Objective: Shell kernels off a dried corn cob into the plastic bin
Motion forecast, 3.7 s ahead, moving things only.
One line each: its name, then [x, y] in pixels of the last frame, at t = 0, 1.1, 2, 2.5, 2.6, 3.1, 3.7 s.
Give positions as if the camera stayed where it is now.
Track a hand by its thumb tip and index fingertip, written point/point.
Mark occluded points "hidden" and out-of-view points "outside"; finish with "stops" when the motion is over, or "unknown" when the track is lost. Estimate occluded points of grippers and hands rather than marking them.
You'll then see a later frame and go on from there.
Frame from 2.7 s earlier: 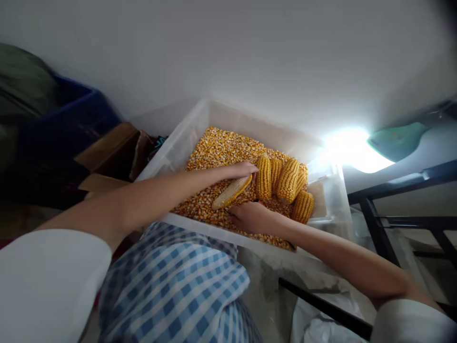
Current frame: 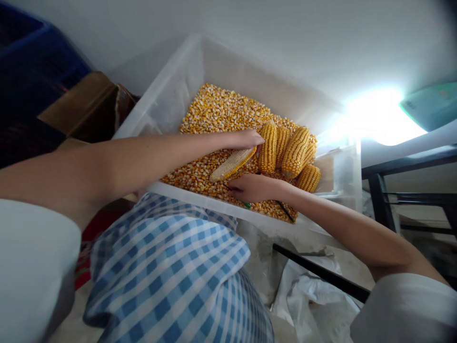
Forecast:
left hand: [263, 142]/[258, 152] [263, 142]/[258, 152] [263, 142]/[258, 152] [263, 142]/[258, 151] [263, 142]/[257, 151] [260, 138]/[255, 147] [258, 129]/[254, 141]
right hand: [232, 194]/[235, 197] [233, 194]/[235, 196] [231, 193]/[234, 196] [231, 193]/[234, 194] [232, 192]/[235, 194] [240, 181]/[240, 183] [238, 173]/[241, 176]

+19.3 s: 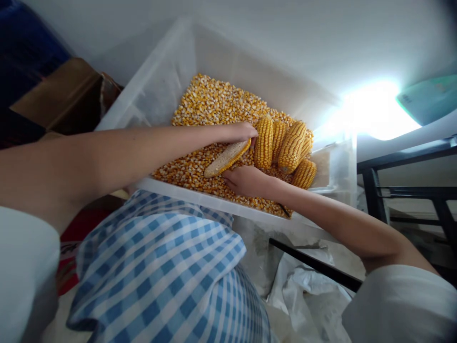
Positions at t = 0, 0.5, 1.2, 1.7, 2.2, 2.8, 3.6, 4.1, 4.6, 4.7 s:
right hand: [227, 182]/[230, 181] [229, 182]/[230, 180] [228, 178]/[230, 179] [232, 172]/[236, 174] [231, 174]/[233, 173] [232, 172]/[236, 173] [238, 176]/[237, 174] stops

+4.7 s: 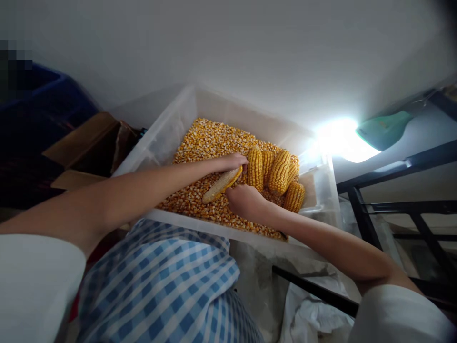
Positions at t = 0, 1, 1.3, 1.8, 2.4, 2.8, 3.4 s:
right hand: [232, 201]/[232, 200] [228, 201]/[233, 200] [230, 205]/[231, 201] [229, 200]/[231, 198] [229, 197]/[231, 195] [227, 200]/[230, 200] [225, 209]/[230, 208]

